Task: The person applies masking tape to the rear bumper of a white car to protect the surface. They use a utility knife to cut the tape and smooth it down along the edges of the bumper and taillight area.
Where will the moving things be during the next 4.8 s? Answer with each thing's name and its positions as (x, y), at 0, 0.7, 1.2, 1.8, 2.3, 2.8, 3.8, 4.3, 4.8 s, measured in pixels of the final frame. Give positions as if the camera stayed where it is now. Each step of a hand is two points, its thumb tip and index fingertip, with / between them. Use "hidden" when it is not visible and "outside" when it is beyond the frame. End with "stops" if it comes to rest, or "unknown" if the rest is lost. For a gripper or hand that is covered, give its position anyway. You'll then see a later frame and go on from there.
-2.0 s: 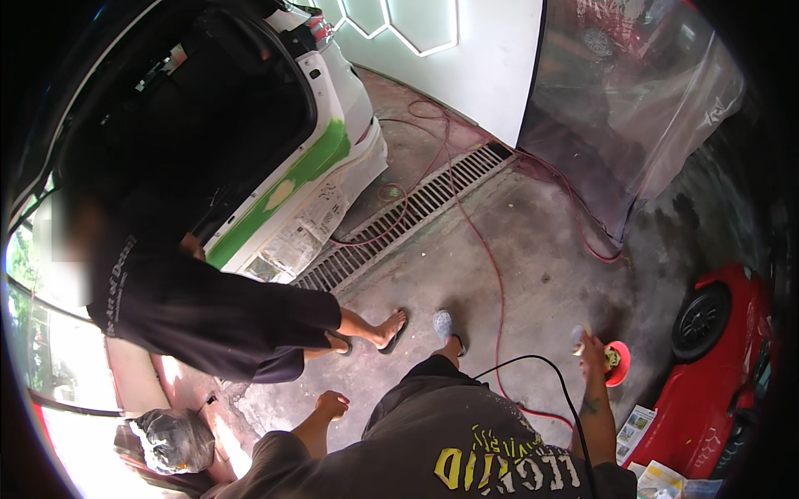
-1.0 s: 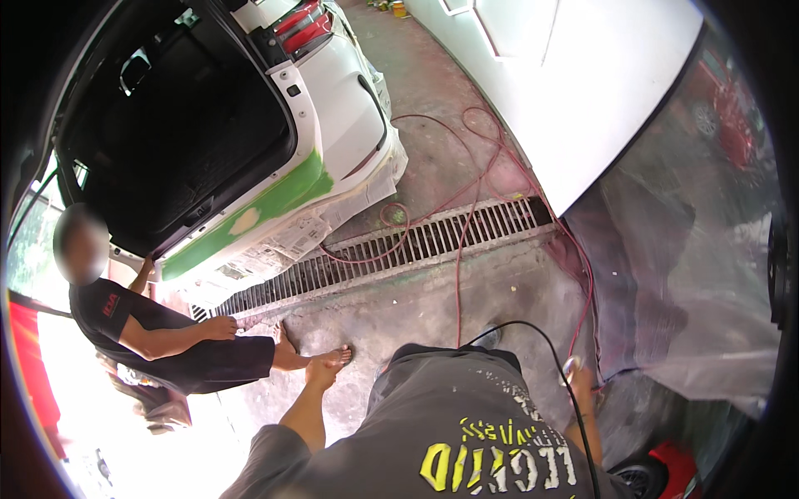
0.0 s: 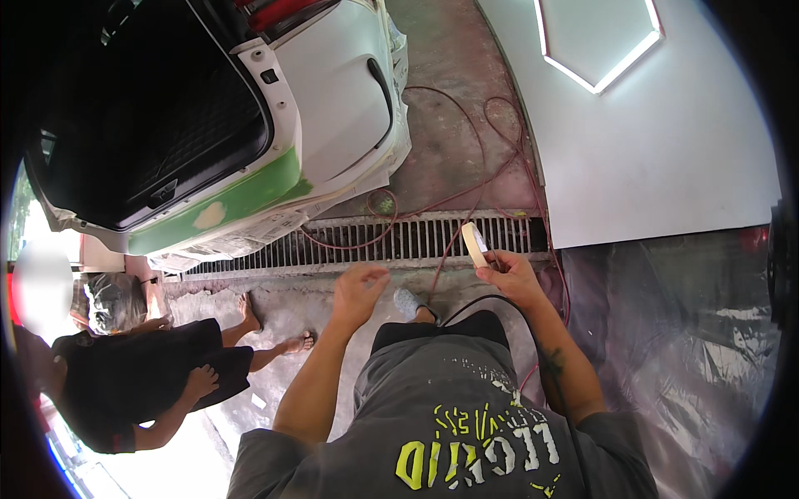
roll of masking tape: (474, 245) (404, 235) (385, 219) (360, 206) (367, 201) (373, 202) (366, 205) (379, 197) (375, 195)
silver utility knife: (492, 259) (413, 241) (388, 219) (372, 206) (380, 204) (383, 195) (419, 197) hidden hidden
left hand: (387, 279)/(382, 272) (408, 249)/(392, 233) (386, 231)/(375, 221) (352, 211)/(349, 208) (356, 203)/(354, 202) (361, 207)/(358, 209) (355, 207)/(353, 207) (365, 200)/(363, 201) (363, 205)/(361, 206)
right hand: (478, 273)/(476, 264) (410, 255)/(403, 247) (390, 232)/(384, 227) (367, 217)/(363, 213) (372, 213)/(364, 203) (377, 207)/(375, 202) (410, 183)/(415, 183) (378, 200)/(372, 190) (374, 193)/(371, 187)

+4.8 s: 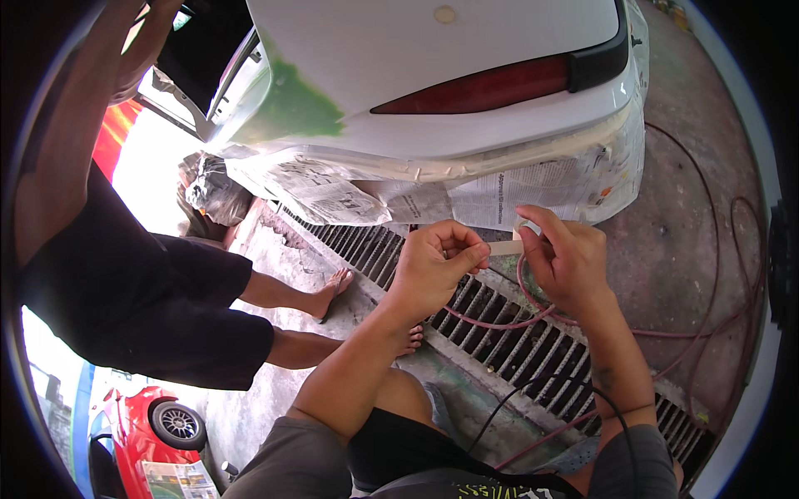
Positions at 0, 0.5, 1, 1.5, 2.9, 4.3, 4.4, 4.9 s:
roll of masking tape: (526, 240) (530, 245) (712, 185) (534, 107) (526, 119) (507, 125) (507, 124) (511, 133)
short strip of masking tape: hidden hidden (435, 165) (411, 139) (395, 121) stops
left hand: (485, 247)/(481, 248) (491, 249)/(488, 248) (409, 182)/(394, 175) (386, 147)/(389, 137) (371, 130)/(372, 122) stops
right hand: (525, 232)/(524, 211) (535, 232)/(527, 213) (657, 144)/(667, 132) (437, 140)/(446, 135) (438, 135)/(437, 128) (429, 138)/(438, 136) stops

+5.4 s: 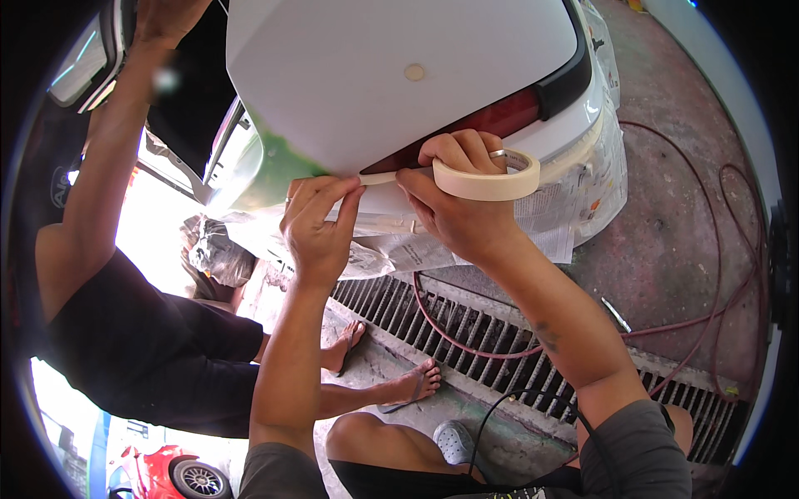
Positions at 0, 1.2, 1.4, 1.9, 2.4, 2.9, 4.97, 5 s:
roll of masking tape: (487, 175) (488, 177) (484, 177) (482, 178) (487, 177) (490, 175) (634, 201) (637, 201)
left hand: (356, 190)/(355, 180) (355, 191)/(355, 181) (351, 191)/(352, 182) (353, 191)/(353, 181) (360, 186)/(353, 175) (361, 182)/(354, 175) (428, 203)/(358, 174) (425, 203)/(356, 174)
right hand: (416, 190)/(422, 186) (419, 188)/(422, 180) (418, 189)/(421, 180) (418, 191)/(420, 182) (409, 188)/(418, 183) (406, 178)/(417, 177) (546, 176)/(551, 170) (549, 176)/(553, 170)

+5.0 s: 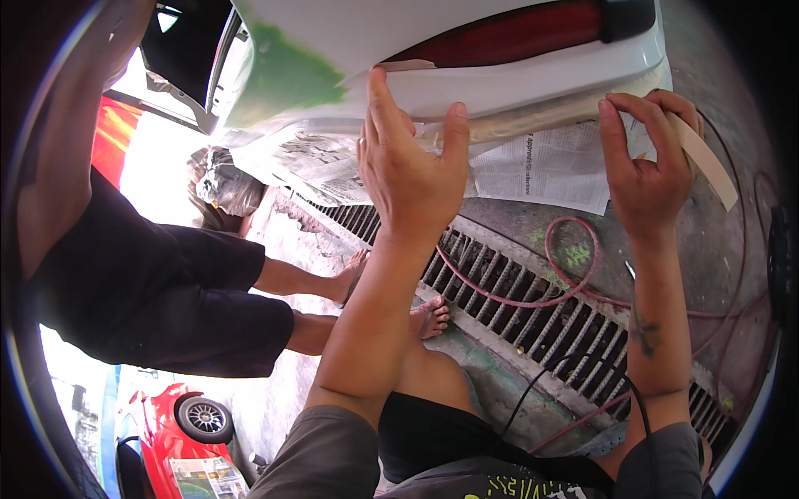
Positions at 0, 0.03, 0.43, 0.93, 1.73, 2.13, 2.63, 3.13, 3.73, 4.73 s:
roll of masking tape: (703, 162) (706, 164) (723, 170) (715, 169) (728, 172) (730, 168) (729, 168) (731, 172) (750, 180) (756, 181)
left hand: (459, 115)/(374, 76) (455, 114)/(372, 76) (460, 112)/(379, 73) (540, 120)/(429, 65) (469, 99)/(385, 82) (454, 98)/(390, 80) (419, 120)/(376, 91) (450, 107)/(387, 79) (431, 106)/(384, 70) (478, 112)/(406, 72)
right hand: (606, 106)/(613, 100) (609, 107)/(616, 100) (634, 110)/(640, 102) (627, 114)/(632, 106) (641, 108)/(648, 100) (650, 105)/(654, 101) (653, 103)/(655, 97) (652, 108)/(654, 102) (681, 105)/(683, 95) (688, 103)/(689, 92)

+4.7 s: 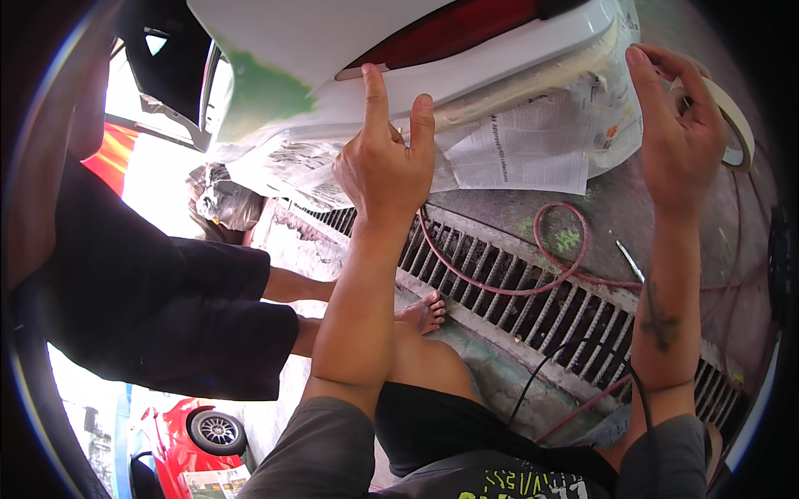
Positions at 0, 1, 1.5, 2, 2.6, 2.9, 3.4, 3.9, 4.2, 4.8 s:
roll of masking tape: (724, 124) (582, 241) (576, 234) hidden hidden hidden hidden hidden hidden hidden
silver utility knife: (630, 262) (619, 255) (733, 152) (413, 107) (400, 50) (372, 59) (367, 58) (365, 63) (355, 67) (346, 72)
left hand: (435, 102)/(369, 75) (578, 256)/(582, 156) (602, 254)/(595, 183) (515, 322)/(524, 287) (546, 345)/(552, 315) (544, 342)/(549, 312) stops
right hand: (636, 58)/(638, 49) (624, 269)/(638, 263) (720, 149)/(721, 135) (443, 109)/(435, 90) (436, 52)/(407, 43) (410, 49)/(378, 46) (413, 49)/(377, 43) (404, 52)/(381, 45) (397, 53)/(369, 52) (383, 59)/(364, 58)

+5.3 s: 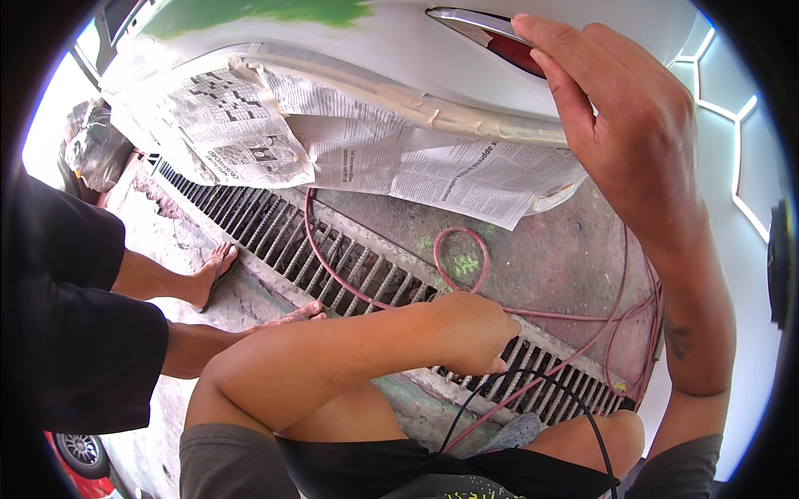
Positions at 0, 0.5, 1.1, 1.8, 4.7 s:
silver utility knife: (487, 24) (499, 31) (517, 42) (513, 41) hidden
left hand: (498, 368)/(495, 338) (497, 368)/(491, 342) (493, 366)/(489, 337) (494, 367)/(492, 337) (299, 100)/(291, 106)
right hand: (550, 57)/(519, 24) (547, 59)/(524, 28) (552, 71)/(536, 39) (542, 69)/(524, 36) unknown

